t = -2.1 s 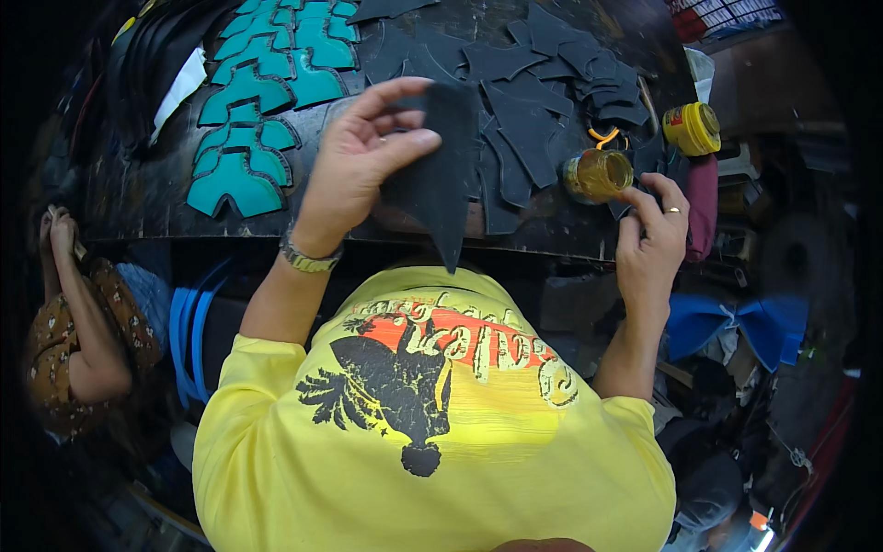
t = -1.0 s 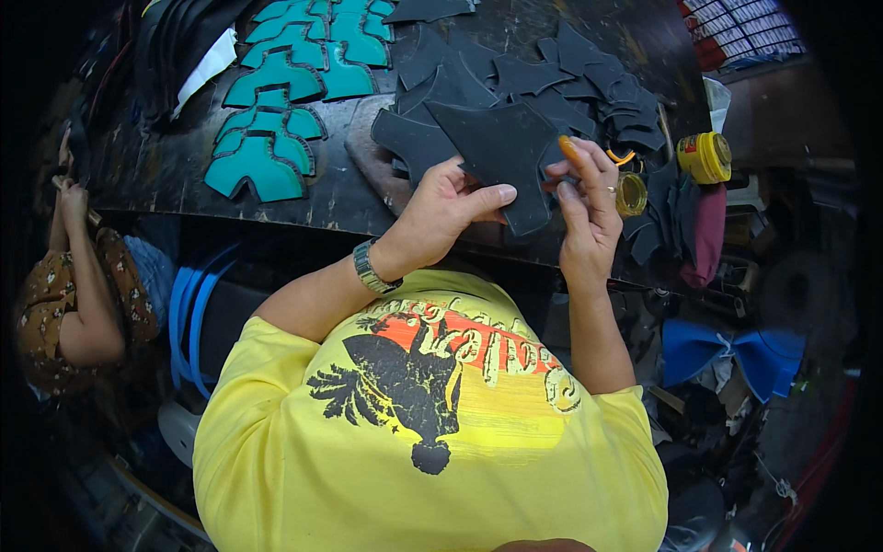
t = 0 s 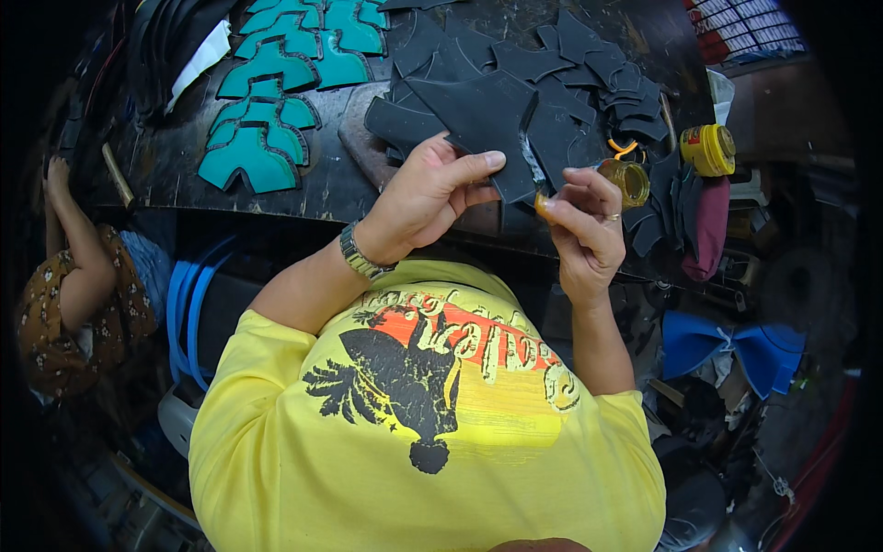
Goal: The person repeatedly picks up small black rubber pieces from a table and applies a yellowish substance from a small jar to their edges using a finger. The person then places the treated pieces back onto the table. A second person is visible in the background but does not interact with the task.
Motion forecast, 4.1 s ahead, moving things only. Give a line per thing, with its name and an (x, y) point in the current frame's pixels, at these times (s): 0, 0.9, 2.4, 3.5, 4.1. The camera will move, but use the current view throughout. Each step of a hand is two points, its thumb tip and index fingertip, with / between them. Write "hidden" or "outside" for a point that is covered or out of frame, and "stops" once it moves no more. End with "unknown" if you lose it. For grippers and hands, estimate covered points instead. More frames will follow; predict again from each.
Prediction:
black rubber piece: (480, 121) (484, 117) outside (410, 7) (410, 7)
black rubber piece: (400, 124) (400, 124) (400, 124) (400, 124) (434, 164)
left hand: (493, 154)/(503, 140) (498, 148)/(507, 135) (338, 15)/outside (429, 116)/(413, 75) (415, 163)/(407, 118)
right hand: (543, 215)/(545, 197) (549, 204)/(535, 181) (444, 94)/(473, 16) (535, 140)/(561, 84) (616, 172)/(625, 176)

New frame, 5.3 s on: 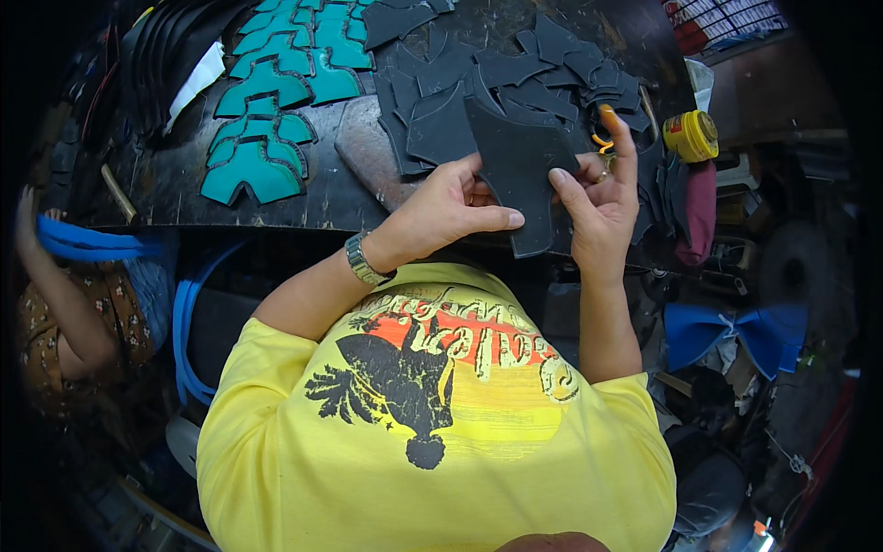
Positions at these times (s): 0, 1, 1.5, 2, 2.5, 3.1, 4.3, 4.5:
black rubber piece: (521, 163) (489, 151) (477, 136) (478, 135) (473, 128) (508, 163) (391, 26) (394, 32)
left hand: (521, 210)/(521, 177) (502, 174)/(516, 162) (490, 155)/(502, 147) (495, 155)/(502, 145) (489, 148)/(497, 139) (511, 169)/(520, 151) (380, 39)/(344, 22) (382, 37)/(351, 26)
right hand: (555, 176)/(607, 114) (542, 180)/(531, 149) (556, 213)/(547, 199) (548, 208)/(538, 182) (526, 224)/(502, 211) (524, 193)/(596, 121) (496, 191)/(531, 118) (499, 191)/(530, 122)

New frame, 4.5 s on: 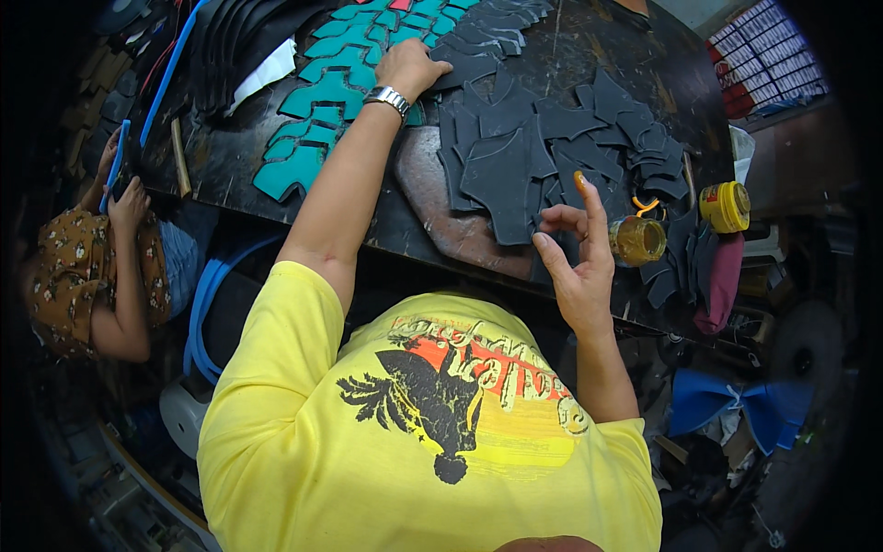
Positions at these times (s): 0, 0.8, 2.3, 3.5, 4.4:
black rubber piece: (499, 179) (499, 179) (550, 207) (527, 288) (528, 272)
left hand: (450, 68)/(421, 51) (446, 52)/(428, 47) (530, 215)/(530, 201) (538, 280)/(551, 262) (542, 245)/(557, 237)
right hand: (539, 240)/(578, 179) (537, 245)/(568, 186) (670, 282)/(688, 249) (580, 255)/(571, 238) (587, 264)/(580, 236)

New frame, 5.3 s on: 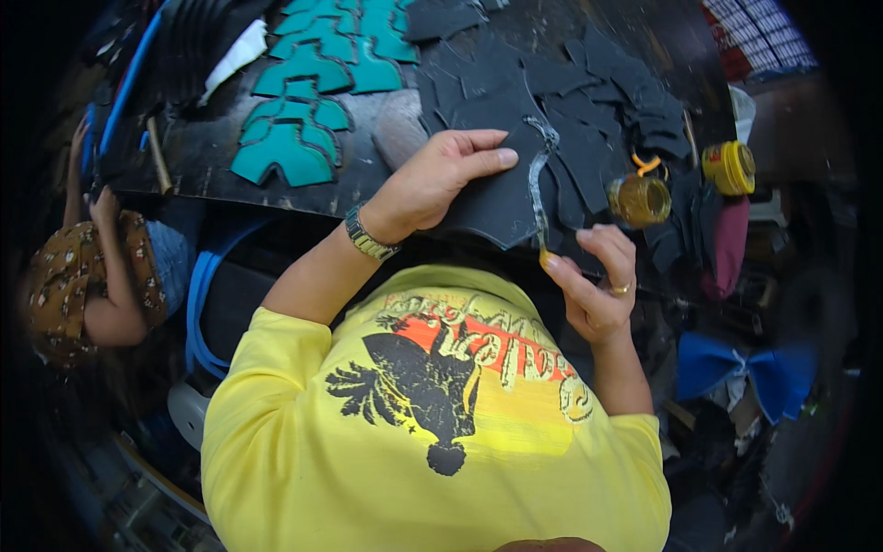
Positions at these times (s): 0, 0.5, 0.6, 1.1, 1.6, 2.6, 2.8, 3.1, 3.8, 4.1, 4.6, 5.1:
black rubber piece: (499, 193) (397, 27) (395, 16) outside outside hidden hidden hidden hidden hidden hidden hidden
black rubber piece: (497, 110) (497, 110) (497, 110) (497, 110) (497, 110) (508, 138) (507, 137) (522, 137) (513, 89) stops
black rubber piece: hidden hidden hidden hidden hidden hidden hidden (510, 182) (535, 215) (558, 227) (538, 245) (536, 221)
left hand: (506, 151)/(523, 142) (394, 1)/outside outside outside outside (480, 142)/(531, 118) (488, 144)/(516, 114) (520, 127)/(527, 104) (551, 204)/(550, 191) (552, 197)/(550, 187) (558, 226)/(564, 219) (556, 188)/(566, 182)
right hand: (564, 261)/(551, 252) (548, 222)/(570, 191) (549, 222)/(574, 190) (526, 243)/(571, 208) (548, 244)/(599, 204) (664, 197)/(659, 191) (635, 191)/(642, 189) (669, 217)/(673, 201) (624, 222)/(664, 172) (608, 223)/(642, 179) (608, 219)/(602, 202) (620, 230)/(618, 213)

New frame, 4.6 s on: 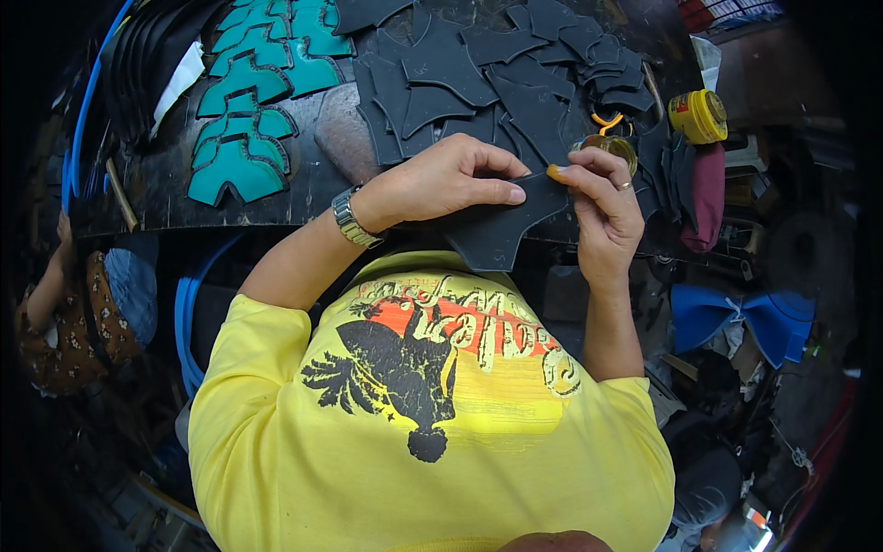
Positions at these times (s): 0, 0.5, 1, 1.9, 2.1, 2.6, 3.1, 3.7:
black rubber piece: (499, 221) (493, 197) (503, 194) (478, 141) (460, 47) outside outside outside
left hand: (518, 198)/(525, 189) (510, 159)/(521, 152) (517, 149)/(526, 145) (482, 105)/(492, 91) (454, 23)/outside outside outside outside
right hand: (571, 184)/(561, 167) (586, 194)/(580, 176) (568, 189)/(556, 152) (569, 221)/(571, 211) (587, 221)/(615, 205) (596, 219)/(637, 202) (591, 226)/(640, 206) (590, 225)/(635, 203)

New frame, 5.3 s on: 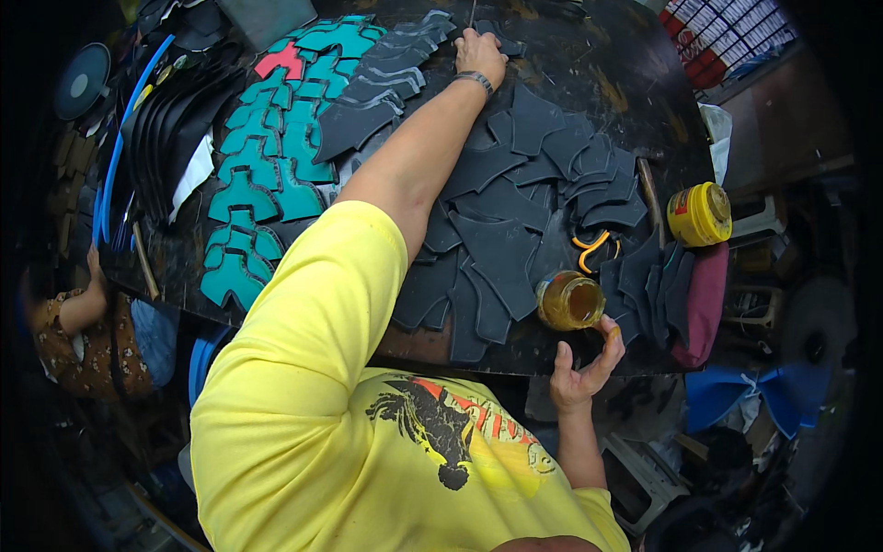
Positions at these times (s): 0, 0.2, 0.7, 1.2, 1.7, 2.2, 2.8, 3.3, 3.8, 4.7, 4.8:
black rubber piece: (440, 228) (440, 228) (440, 228) (436, 205) (425, 182) (436, 194) (403, 175) (573, 300) (635, 282) hidden hidden
black rubber piece: (497, 46) (498, 42) (483, 63) (483, 63) (483, 63) hidden hidden hidden hidden hidden hidden
black rubber piece: hidden hidden hidden hidden hidden hidden hidden hidden (416, 192) (504, 343) (583, 310)
left hand: (505, 58)/(496, 43) (515, 66)/(501, 45) (419, 180)/(416, 144) (412, 207)/(441, 179) (397, 136)/(418, 109) (404, 192)/(449, 165) (381, 160)/(407, 139) (452, 250)/(476, 196) (408, 221)/(394, 162) (486, 358)/(495, 333) (470, 336)/(477, 309)
right hand: (559, 343)/(611, 325) (560, 339)/(613, 319) (618, 355)/(620, 304) (577, 298)/(588, 278) (608, 313)/(617, 285) (558, 365)/(554, 336) (503, 358)/(552, 314) (618, 316)/(703, 285) (669, 288)/(741, 286) (546, 360)/(609, 294) (610, 340)/(673, 292)

